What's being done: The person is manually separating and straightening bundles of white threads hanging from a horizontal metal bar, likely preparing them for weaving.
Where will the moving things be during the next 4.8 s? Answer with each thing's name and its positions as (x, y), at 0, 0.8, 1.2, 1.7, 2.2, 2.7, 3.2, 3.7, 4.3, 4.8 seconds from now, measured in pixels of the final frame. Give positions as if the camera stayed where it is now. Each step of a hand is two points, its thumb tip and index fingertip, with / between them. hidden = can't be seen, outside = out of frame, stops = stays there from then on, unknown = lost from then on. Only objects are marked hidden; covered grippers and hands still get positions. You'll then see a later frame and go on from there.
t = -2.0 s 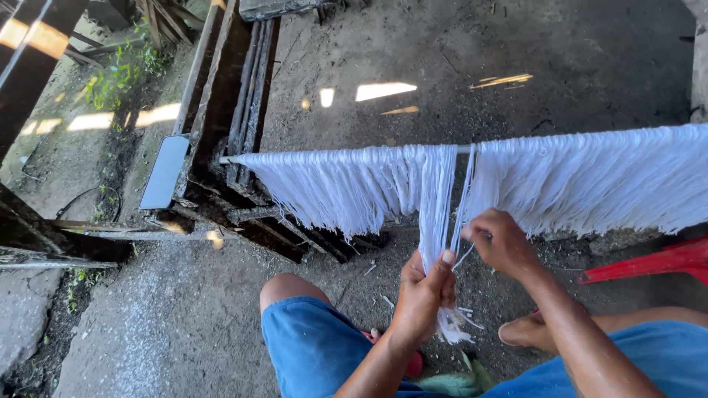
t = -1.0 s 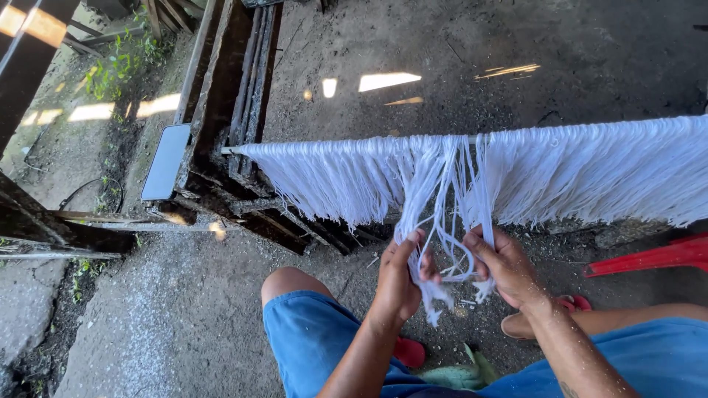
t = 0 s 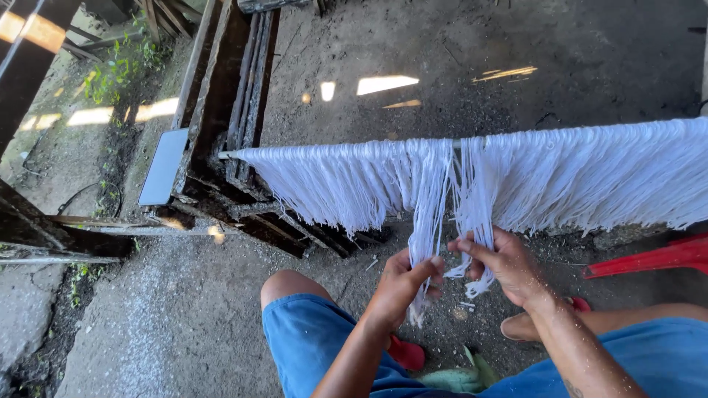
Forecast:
left hand: (438, 259)/(440, 265) (445, 237)/(442, 246) (435, 239)/(440, 246) (449, 261)/(442, 270) (403, 240)/(405, 247) (457, 237)/(453, 243) (437, 248)/(437, 251) (418, 235)/(426, 245) (404, 233)/(408, 237) (425, 248)/(436, 248)
right hand: (461, 245)/(462, 242) (453, 246)/(452, 248) (475, 239)/(473, 240) (461, 233)/(455, 239) (470, 231)/(473, 243) (456, 248)/(457, 256) (502, 240)/(500, 244) (443, 230)/(438, 230) (469, 232)/(464, 243) (462, 211)/(453, 228)

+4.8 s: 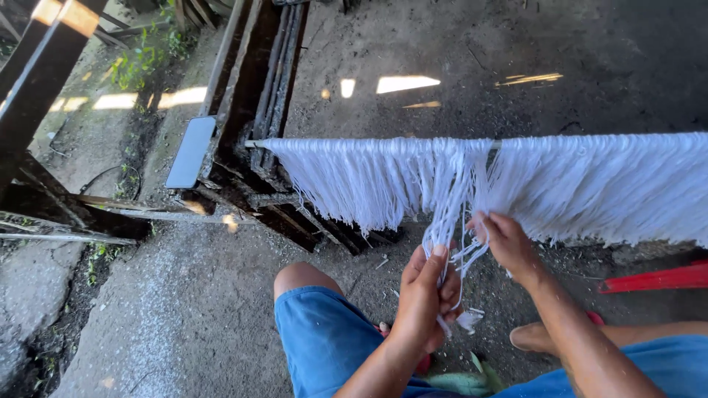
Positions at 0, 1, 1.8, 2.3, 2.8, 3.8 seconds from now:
bundle of white threads: (454, 210) (455, 208) (472, 205) (470, 212) (471, 203) (475, 217)
left hand: (444, 248)/(454, 249) (413, 251)/(418, 271) (455, 250)/(456, 278) (458, 271)/(456, 273) (436, 271)/(440, 277) (445, 266)/(445, 266)
right hand: (480, 214)/(470, 231) (495, 222)/(489, 230) (475, 220)/(485, 231) (459, 254)/(453, 250) (507, 241)/(498, 233) (459, 257)/(448, 251)

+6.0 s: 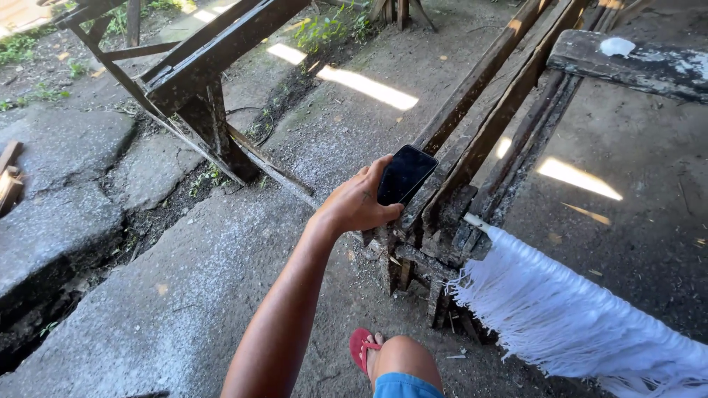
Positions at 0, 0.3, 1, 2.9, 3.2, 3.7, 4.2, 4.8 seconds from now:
black smartphone: (405, 177) (385, 169) outside (397, 170) (388, 176) stops
bundle of white threads: (586, 321) (586, 321) (586, 321) (586, 321) (586, 321) (693, 382) outside outside
left hand: (400, 213)/(391, 158) (397, 213)/(364, 149) outside/(550, 397) (407, 189)/(380, 159) (377, 160)/(354, 133) outside (693, 366)/outside (687, 387)/outside

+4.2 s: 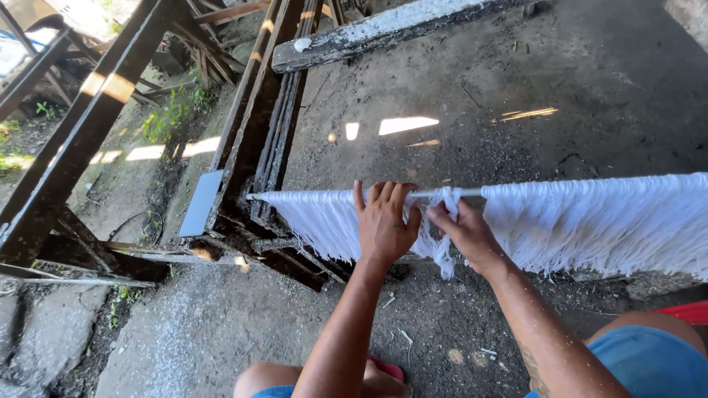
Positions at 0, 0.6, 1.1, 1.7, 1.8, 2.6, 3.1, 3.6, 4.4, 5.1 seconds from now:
bundle of white threads: (442, 227) (449, 234) (480, 253) (476, 256) (473, 260) (474, 247) (463, 252) (471, 253) (448, 254) (441, 251)
left hand: (412, 206)/(412, 189) (410, 220)/(406, 193) (412, 260)/(404, 253) (481, 292)/(474, 284) (475, 289)/(468, 286) (465, 288)/(478, 310) (462, 284)/(457, 294) (476, 280)/(470, 276) (436, 279)/(438, 275) (418, 290)/(422, 293)
right hand: (429, 210)/(432, 211) (457, 247)/(448, 262) (477, 320)/(473, 344) (486, 277)/(478, 276) (481, 275)/(478, 282) (460, 262)/(460, 269) (469, 281)/(472, 302) (485, 291)/(483, 291) (497, 299)/(485, 291) (519, 276)/(518, 275)

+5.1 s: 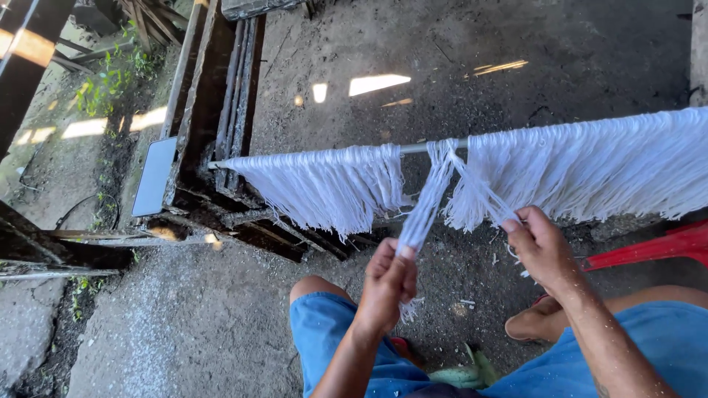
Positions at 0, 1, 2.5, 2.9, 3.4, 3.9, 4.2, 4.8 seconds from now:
bundle of white threads: (431, 205) (438, 208) (448, 208) (449, 209) (452, 205) (454, 202) (450, 202) (440, 203)
left hand: (407, 247)/(411, 250) (438, 259)/(435, 258) (465, 239)/(456, 238) (466, 244)/(458, 252) (465, 231)/(459, 241) (467, 223)/(465, 234) (452, 216)/(455, 227) (440, 234)/(444, 245)
right hand: (505, 225)/(503, 225) (473, 249)/(462, 258) (451, 281)/(444, 293) (460, 234)/(457, 232) (472, 240)/(470, 245) (467, 236)/(468, 243) (485, 220)/(487, 223) (461, 234)/(459, 242)

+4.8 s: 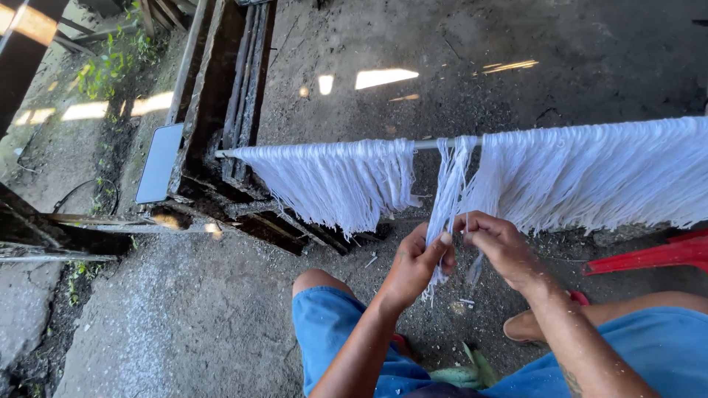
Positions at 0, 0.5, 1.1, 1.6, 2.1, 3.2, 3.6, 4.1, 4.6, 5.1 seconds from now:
bundle of white threads: (448, 201) (453, 202) (450, 203) (463, 201) (458, 206) (454, 206) (477, 196) (467, 202) (480, 182) (429, 165)
left hand: (448, 232)/(451, 243) (444, 228)/(447, 247) (440, 233)/(442, 234) (440, 245)/(438, 254) (440, 252)/(437, 258) (428, 240)/(431, 249) (412, 249)/(413, 255) (440, 275)/(441, 278) (401, 178)/(394, 159) (393, 161)/(393, 134)
right hand: (467, 233)/(465, 241) (451, 218)/(448, 222) (447, 228)/(443, 226) (491, 229)/(487, 232) (482, 230)/(478, 232) (435, 234)/(442, 241) (469, 228)/(468, 231) (453, 238)/(442, 238) (472, 242)/(475, 236) (450, 148)/(435, 145)

